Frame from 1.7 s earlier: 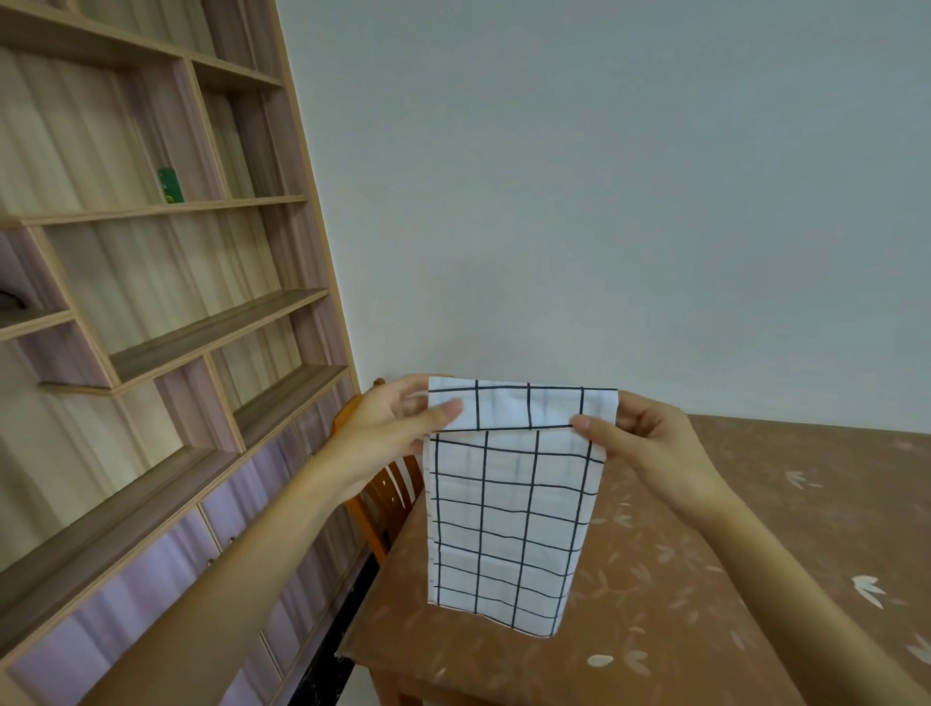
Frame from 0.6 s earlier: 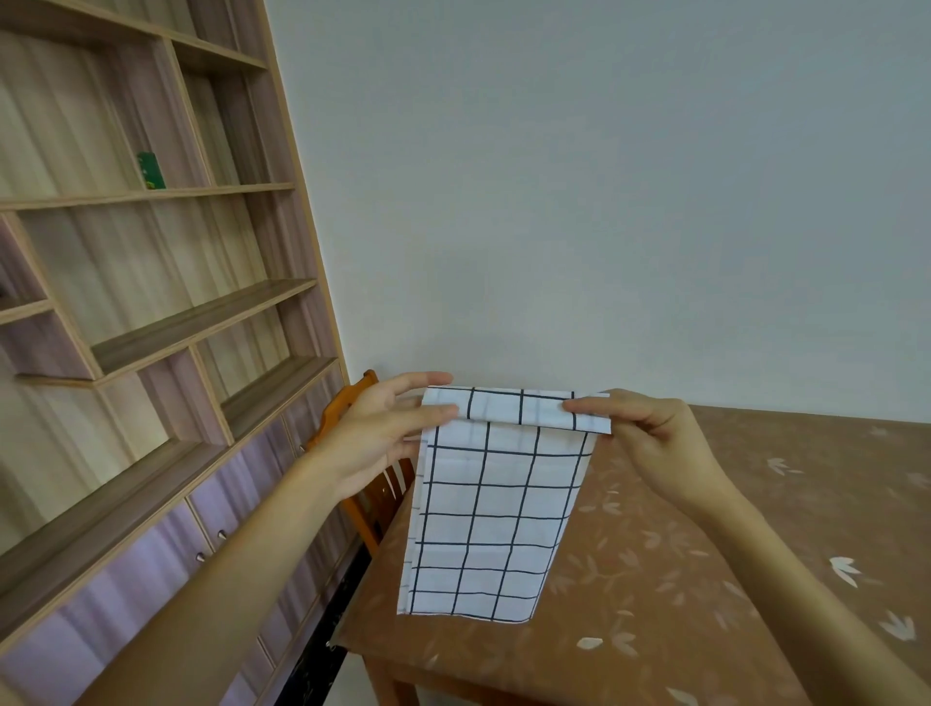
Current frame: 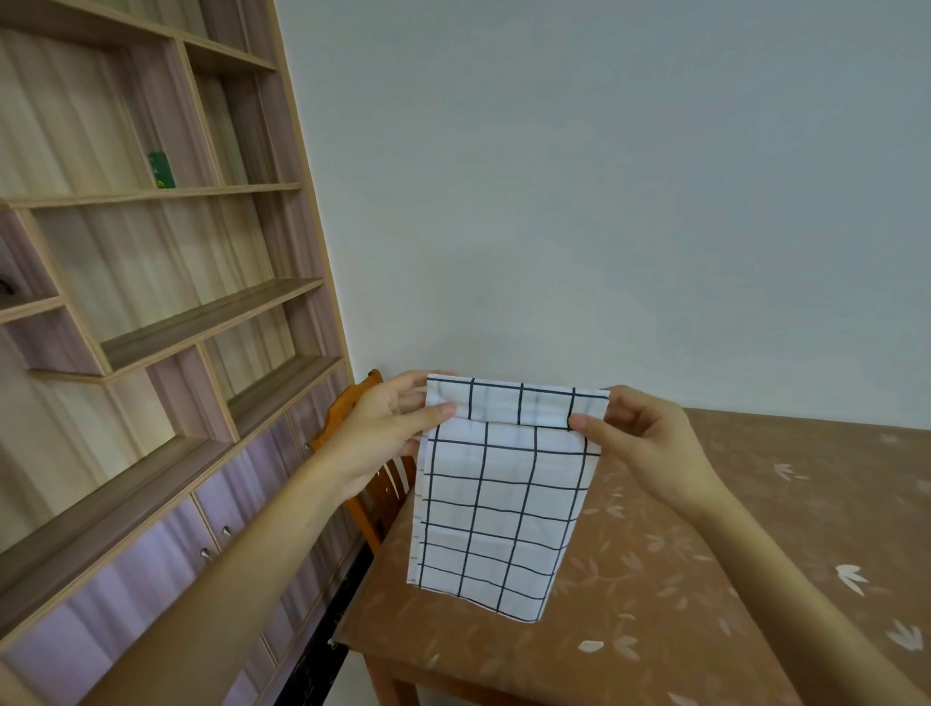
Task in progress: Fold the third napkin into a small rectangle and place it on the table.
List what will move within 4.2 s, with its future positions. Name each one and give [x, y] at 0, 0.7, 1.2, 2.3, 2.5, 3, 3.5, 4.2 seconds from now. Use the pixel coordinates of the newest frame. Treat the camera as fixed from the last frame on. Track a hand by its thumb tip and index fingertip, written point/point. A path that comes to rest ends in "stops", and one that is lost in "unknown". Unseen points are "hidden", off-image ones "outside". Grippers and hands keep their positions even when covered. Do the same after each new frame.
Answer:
white napkin with black grid: [502, 488] [509, 511] [525, 479] [526, 475] [528, 487] [529, 499] [511, 489] [520, 473]
left hand: [453, 404]/[460, 376] [471, 406]/[482, 389] [473, 401]/[472, 371] [480, 392]/[479, 366] [479, 410]/[480, 382] [472, 394]/[493, 401] [476, 426]/[480, 393] [473, 442]/[473, 402]
right hand: [577, 421]/[607, 441] [610, 427]/[574, 413] [580, 417]/[573, 422] [590, 422]/[593, 384] [593, 422]/[591, 398] [592, 424]/[581, 411] [601, 426]/[580, 406] [591, 425]/[580, 407]

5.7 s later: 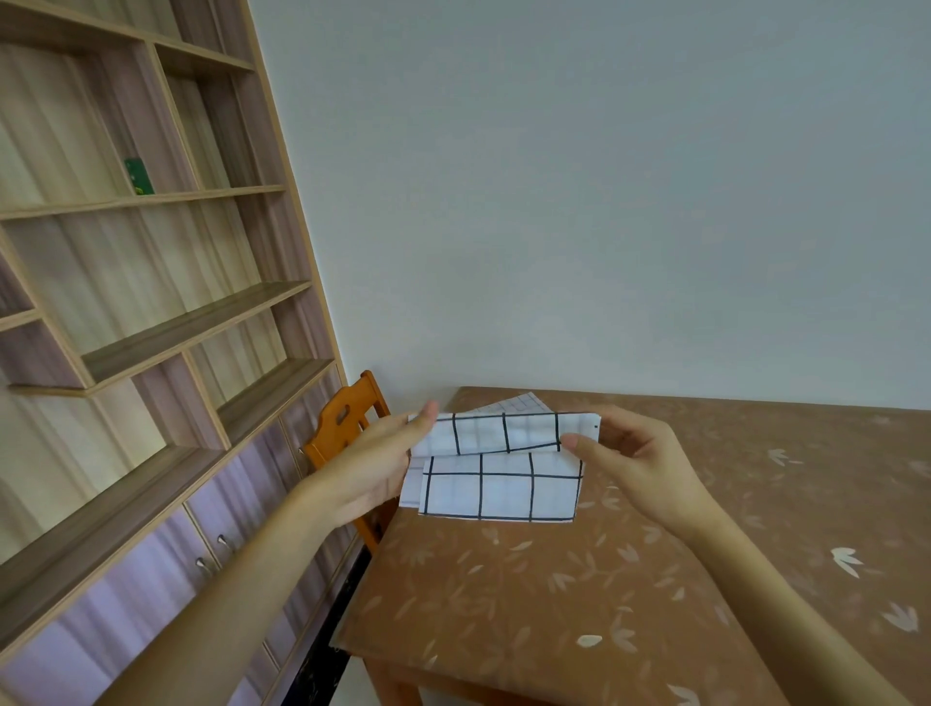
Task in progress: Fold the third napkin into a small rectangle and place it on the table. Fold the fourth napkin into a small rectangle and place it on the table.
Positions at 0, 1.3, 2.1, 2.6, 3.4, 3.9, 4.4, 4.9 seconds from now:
white napkin with black grid: [499, 464] [499, 555] [555, 614] [533, 618] [523, 621] [512, 605] stops
left hand: [439, 404]/[469, 420] [478, 548]/[471, 548] [509, 574]/[509, 574] [518, 613]/[537, 600] [487, 618]/[508, 604] [477, 619]/[483, 596] [407, 553]/[417, 549] [425, 482]/[433, 483]
right hand: [573, 439]/[559, 424] [548, 535]/[559, 545] [593, 610]/[606, 629] [542, 625]/[545, 600] [520, 623]/[549, 619] [527, 599]/[558, 583] [492, 573]/[489, 565] [470, 514]/[471, 513]

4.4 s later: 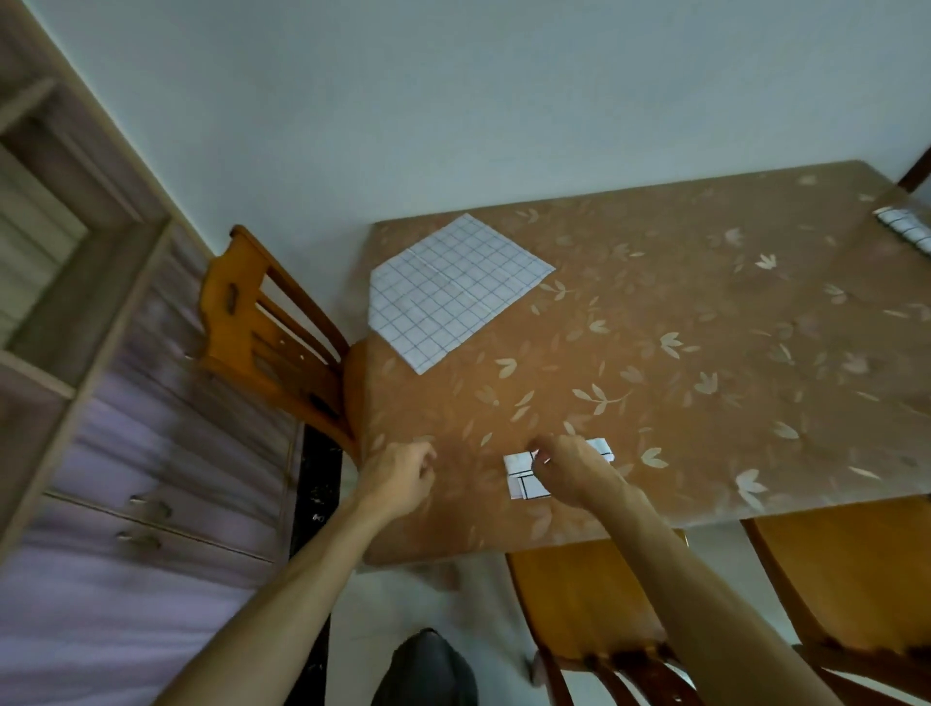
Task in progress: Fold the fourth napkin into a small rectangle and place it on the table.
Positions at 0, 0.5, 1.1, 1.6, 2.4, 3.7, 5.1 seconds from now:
white napkin with black grid: [451, 288] [451, 288] [451, 288] [451, 288] [444, 299] [354, 243] [379, 243]
left hand: [428, 466]/[436, 455] [404, 367]/[412, 364] [437, 316]/[435, 285] [468, 321]/[454, 297] [439, 247]/[411, 189] [257, 84]/[292, 92] [398, 146]/[401, 101]
right hand: [543, 457]/[529, 446] [478, 391]/[472, 387] [485, 323]/[483, 321] [507, 273]/[548, 257] [489, 247]/[475, 234] [251, 81]/[264, 101] [378, 52]/[384, 53]

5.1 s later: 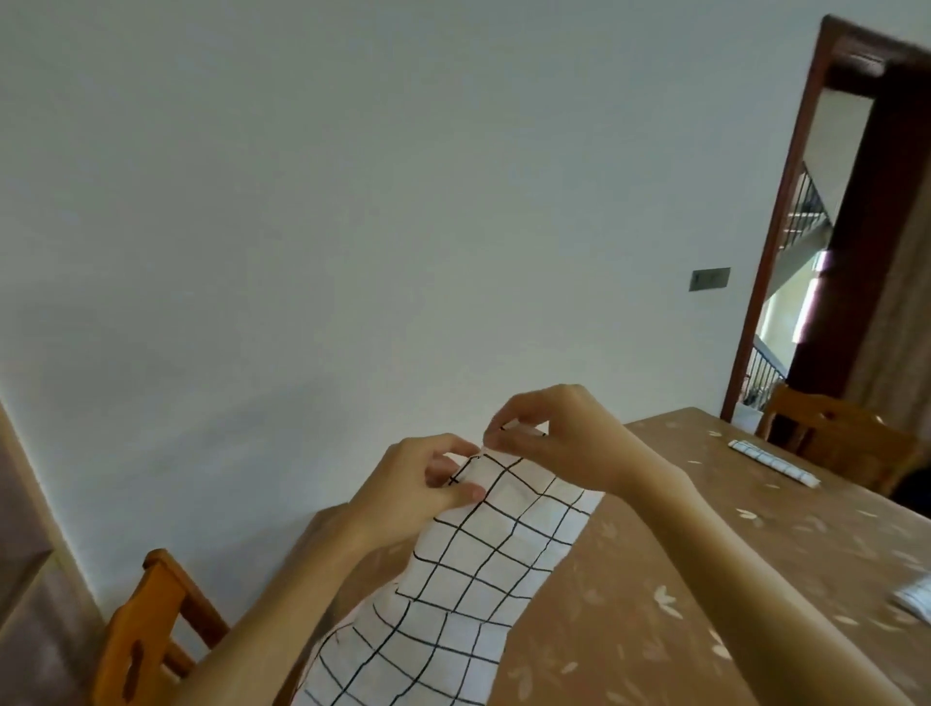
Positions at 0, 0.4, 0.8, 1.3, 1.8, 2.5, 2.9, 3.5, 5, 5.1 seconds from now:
white napkin with black grid: [458, 590] [501, 561] [493, 554] [489, 561] [456, 558] [439, 560] [429, 557] [429, 566] [445, 535] [443, 538]
left hand: [483, 493]/[485, 457] [469, 494]/[471, 466] [437, 535]/[447, 484] [477, 501]/[462, 448] [406, 462]/[411, 448] [365, 447]/[370, 431] [359, 422]/[362, 419] [330, 427]/[352, 414] [336, 456]/[351, 436] [335, 464]/[350, 436]
right hand: [488, 434]/[485, 430] [521, 385]/[535, 406] [511, 338]/[523, 361] [456, 396]/[468, 393] [500, 452]/[511, 435] [483, 429]/[474, 450] [486, 434]/[477, 441] [502, 425]/[475, 413] [459, 433]/[509, 444] [461, 431]/[497, 455]

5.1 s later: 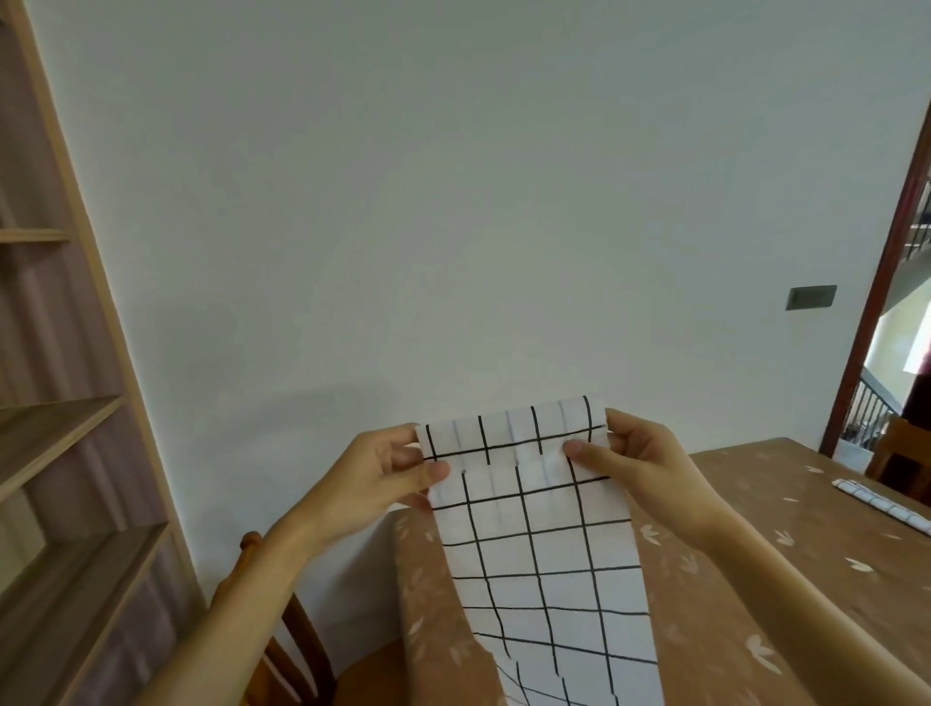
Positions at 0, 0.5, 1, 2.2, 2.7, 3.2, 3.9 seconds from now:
white napkin with black grid: [541, 550] [535, 565] [509, 575] [532, 558] [525, 573] [518, 567] [552, 564]
left hand: [445, 466]/[456, 440] [435, 451]/[442, 427] [404, 419]/[451, 425] [454, 417]/[457, 440] [458, 469]/[465, 431] [447, 438]/[454, 428] [439, 424]/[461, 467]
right hand: [568, 444]/[613, 471] [572, 434]/[550, 428] [603, 466]/[552, 440] [569, 438]/[582, 445] [619, 466]/[568, 439] [571, 466]/[559, 465] [587, 466]/[571, 452]

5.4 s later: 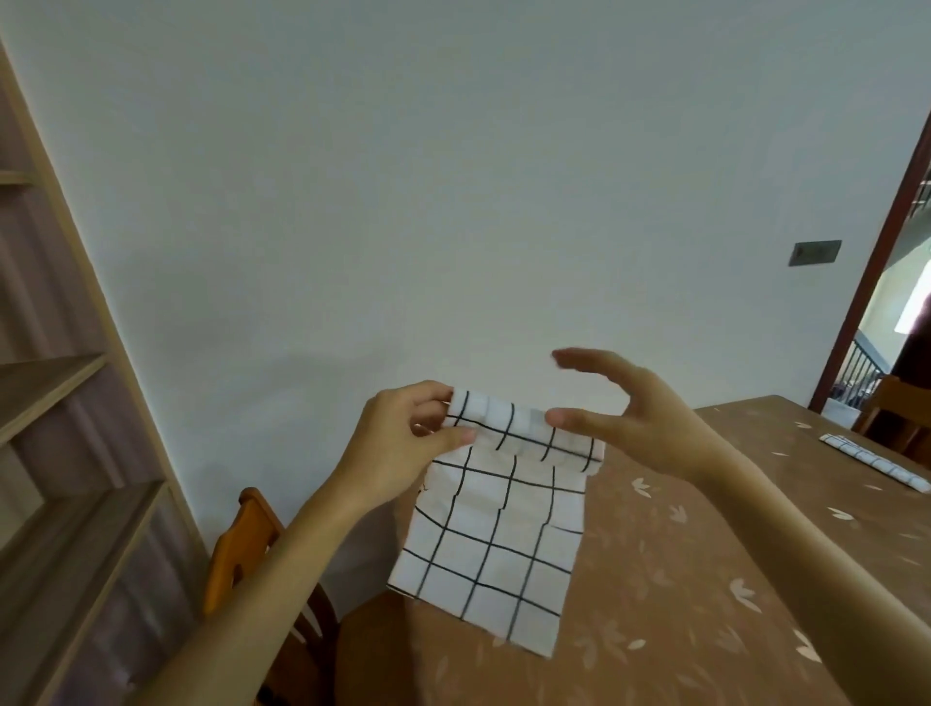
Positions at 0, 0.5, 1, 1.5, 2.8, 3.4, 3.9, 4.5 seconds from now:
white napkin with black grid: [502, 517] [542, 508] [562, 487] [519, 526] [525, 513] [530, 489] [517, 474] [519, 472]
left hand: [475, 434]/[473, 404] [474, 481]/[471, 456] [508, 503]/[488, 439] [487, 435]/[480, 420] [472, 433]/[472, 398] [441, 378]/[454, 403] [449, 424]/[451, 390] [444, 430]/[444, 411]
right hand: [549, 418]/[550, 356] [517, 387]/[520, 381] [533, 386]/[536, 378] [550, 470]/[566, 451] [603, 432]/[568, 404] [575, 428]/[565, 428] [597, 417]/[563, 431] [597, 424]/[563, 453]

